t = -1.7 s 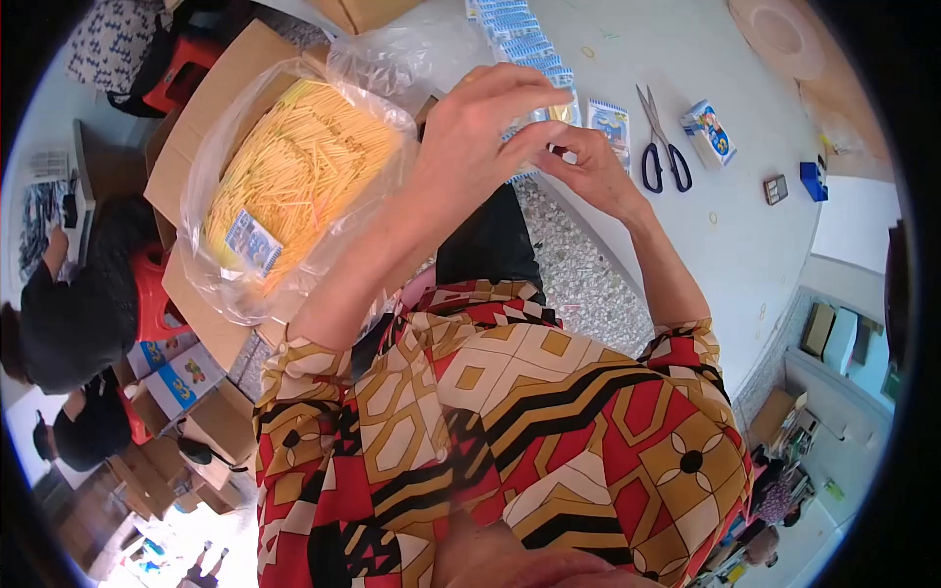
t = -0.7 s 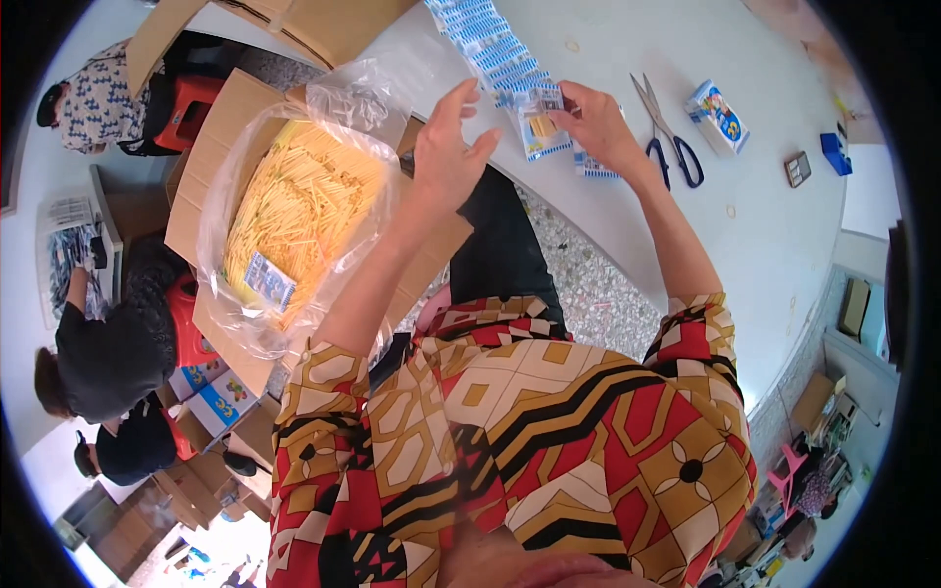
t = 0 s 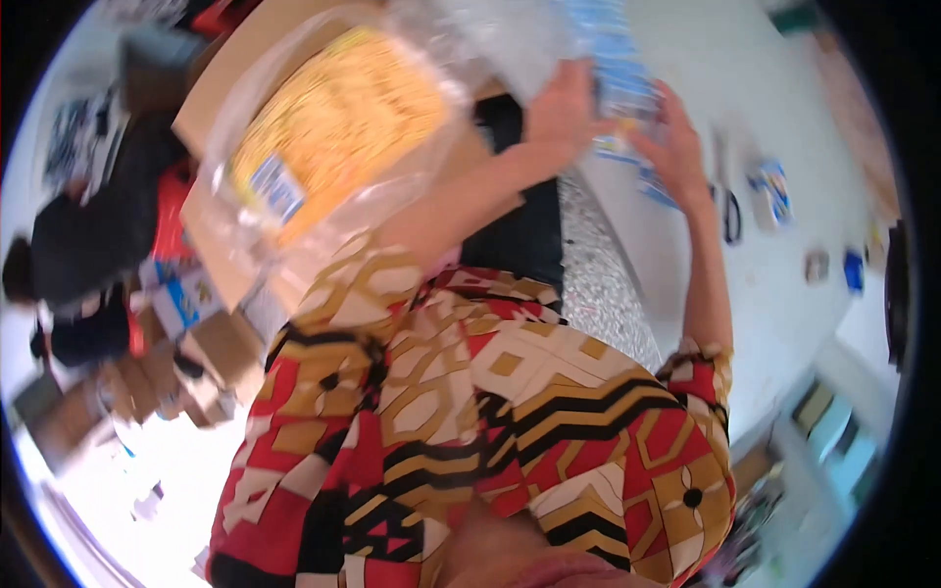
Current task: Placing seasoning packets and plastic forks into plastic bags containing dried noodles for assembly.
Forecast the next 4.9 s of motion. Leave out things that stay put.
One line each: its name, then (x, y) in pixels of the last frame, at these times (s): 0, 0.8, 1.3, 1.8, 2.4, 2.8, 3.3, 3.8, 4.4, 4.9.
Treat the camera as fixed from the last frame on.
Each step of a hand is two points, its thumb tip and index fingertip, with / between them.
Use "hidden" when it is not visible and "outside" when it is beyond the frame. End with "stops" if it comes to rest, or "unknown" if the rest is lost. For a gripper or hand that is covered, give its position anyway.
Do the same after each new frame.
blue-striped packet of yellow sticks: (622, 129) (646, 123) (663, 110) (660, 92) (648, 90) (647, 86) (648, 72) (642, 63) (636, 65) (632, 60)
bunch of filled blue-striped packets: (610, 56) (613, 16) (620, 16) (621, 10) (621, 26) (618, 24) (625, 24) (629, 28) (629, 33) (624, 28)
left hand: (609, 129)/(584, 66) (636, 57)/outside outside outside outside outside outside outside outside/(660, 4) outside
right hand: (634, 132)/(655, 85) (652, 130)/(685, 78) (671, 107)/(693, 57) (668, 91)/(681, 45) (655, 87)/(658, 57) (654, 84)/(662, 49) (651, 67)/(695, 26) (645, 58)/(685, 15) (637, 61)/(676, 13) (631, 53)/(664, 8)

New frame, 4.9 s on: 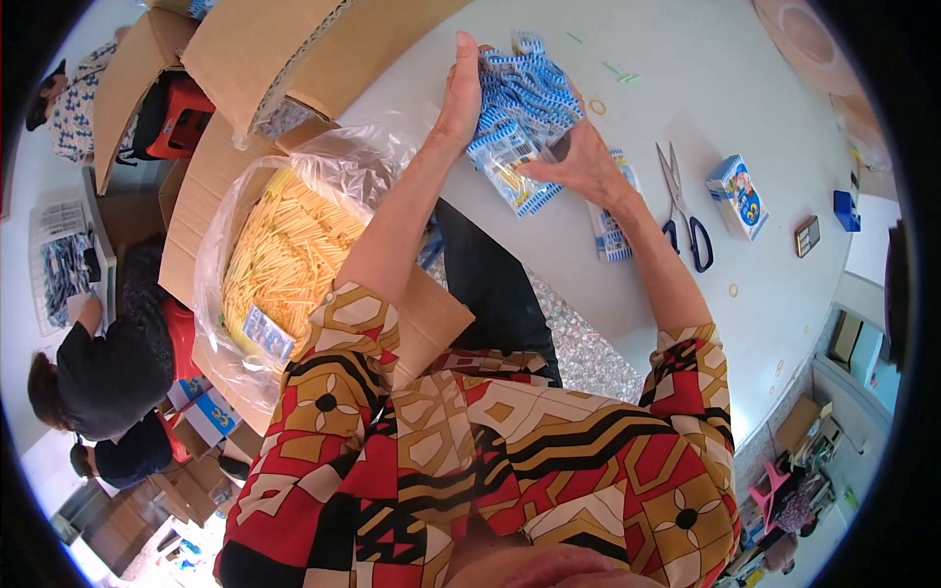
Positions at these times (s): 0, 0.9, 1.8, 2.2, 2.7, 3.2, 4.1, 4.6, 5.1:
blue-striped packet of yellow sticks: (522, 178) (551, 174) hidden hidden hidden hidden hidden hidden hidden
bunch of filled blue-striped packets: (522, 100) (535, 108) (558, 106) (566, 106) hidden hidden hidden hidden hidden
left hand: (459, 36)/(513, 64) (543, 154)/(469, 102) (563, 154)/(518, 90) (582, 146)/(522, 81) unknown
right hand: (518, 172)/(550, 76) (546, 144)/(561, 96) (574, 145)/(565, 90) (575, 144)/(565, 97) unknown

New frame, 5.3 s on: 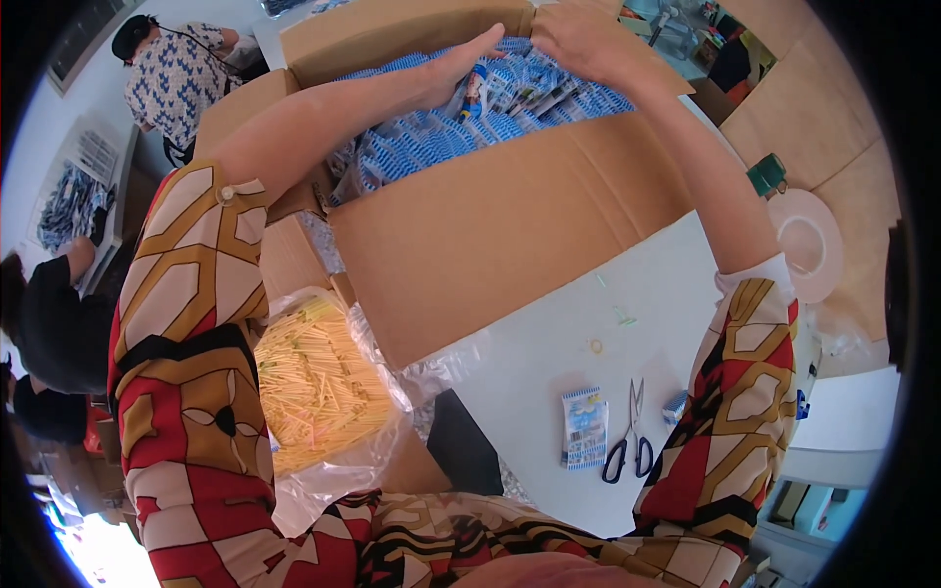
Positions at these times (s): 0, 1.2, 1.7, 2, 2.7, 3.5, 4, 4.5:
bunch of filled blue-striped packets: (518, 84) (527, 90) (503, 94) (502, 97) (536, 86) (523, 96) (536, 104) (536, 104)
left hand: (503, 34)/(506, 63) (512, 93)/(500, 95) (461, 120)/(460, 87) (462, 105)/(464, 68) (500, 40)/(493, 66) (524, 37)/(523, 71) (522, 28)/(517, 54) (556, 433)/(545, 376)
right hand: (541, 39)/(548, 34) (544, 52)/(539, 47) (493, 79)/(478, 70) (513, 79)/(496, 58) (549, 39)/(546, 29) (558, 90)/(549, 71) (617, 44)/(613, 32) (631, 73)/(627, 59)

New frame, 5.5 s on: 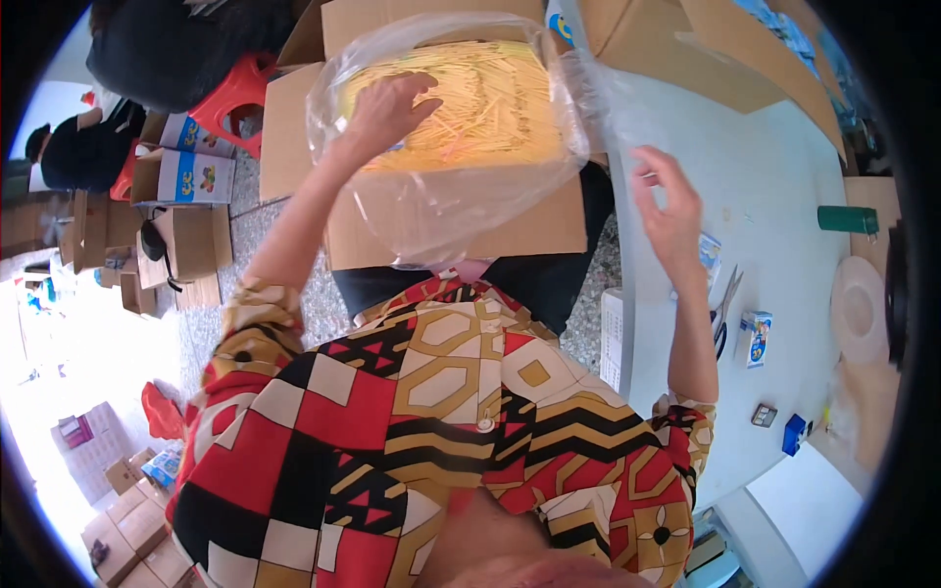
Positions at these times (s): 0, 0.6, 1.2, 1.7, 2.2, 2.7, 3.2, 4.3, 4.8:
stack of empty blue-striped bags: (382, 115) (382, 115) (372, 128) (371, 123) (375, 106) (372, 110) (379, 112) (421, 150) (423, 156)
left hand: (432, 101)/(427, 84) (350, 119)/(325, 100) (338, 117)/(315, 90) (342, 107)/(332, 95) (328, 97)/(336, 97) (312, 103)/(324, 114) (314, 95)/(330, 103) (364, 117)/(383, 112) (374, 130)/(387, 120)
right hand: (647, 180)/(645, 153) (426, 142)/(420, 128) (362, 98)/(360, 70) (352, 85)/(363, 71) (337, 82)/(349, 77) (342, 83)/(351, 86) (346, 91)/(359, 91) (380, 105)/(385, 106) (395, 110)/(404, 113)

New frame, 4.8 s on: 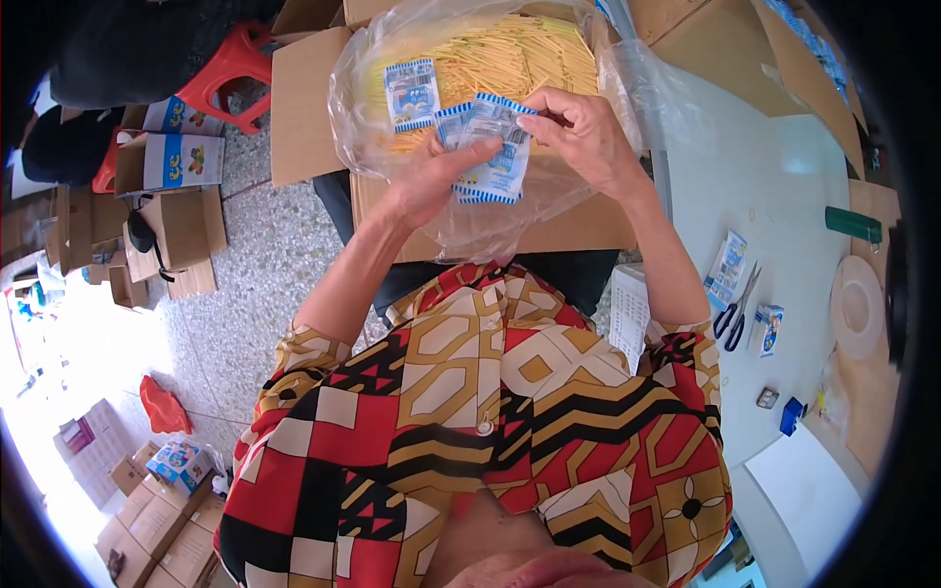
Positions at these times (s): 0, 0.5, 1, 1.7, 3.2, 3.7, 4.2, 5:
stack of empty blue-striped bags: (482, 148) (459, 147) (467, 151) (456, 150) (465, 170) (448, 148) (411, 137) (427, 142)
single blue-striped plastic bag: (497, 147) (486, 147) (496, 144) (488, 141) (489, 169) (474, 143) (438, 127) (453, 132)
left hand: (495, 144)/(503, 130) (482, 159)/(474, 133) (492, 172)/(486, 142) (477, 164)/(467, 142) (484, 180)/(477, 169) (463, 162)/(460, 151) (432, 149)/(427, 136) (445, 154)/(442, 142)
right hand: (520, 124)/(525, 126) (518, 152)/(521, 116) (519, 146)/(530, 133) (516, 156)/(519, 126) (508, 190)/(506, 177) (521, 93)/(517, 82) (478, 45)/(475, 38) (500, 53)/(495, 47)

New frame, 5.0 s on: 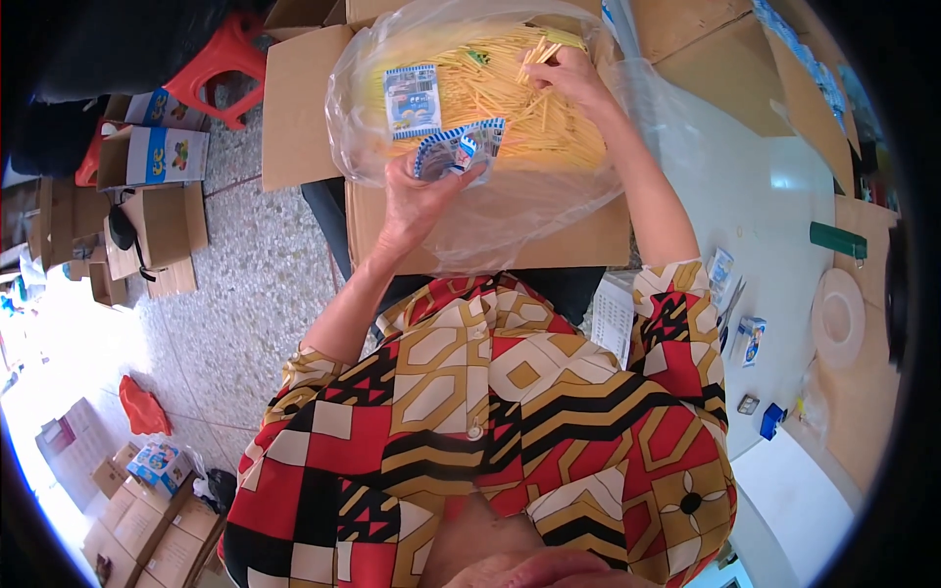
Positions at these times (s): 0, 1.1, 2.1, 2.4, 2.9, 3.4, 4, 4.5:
stack of empty blue-striped bags: (451, 153) (487, 168) (506, 168) (506, 164) (501, 155) (537, 149) (569, 152) (529, 141)
small bunch of yellow sticks: (538, 57) (554, 122) (565, 132) (560, 139) (550, 155) (600, 156) (720, 113) hidden
single blue-striped plastic bag: (479, 146) (520, 167) (545, 173) (547, 172) (543, 162) (607, 145) (725, 108) (747, 97)
left hand: (470, 167)/(467, 155) (488, 176)/(481, 166) (525, 189)/(520, 166) (532, 187)/(526, 159) (532, 180)/(523, 144) (553, 154)/(551, 138) (583, 151)/(578, 137) (563, 150)/(551, 131)
right hand: (525, 68)/(519, 61) (543, 141)/(535, 130) (560, 138)/(546, 129) (567, 135)/(534, 123) (586, 135)/(543, 109) (636, 143)/(622, 128) (738, 112)/(735, 110) (714, 108)/(722, 93)

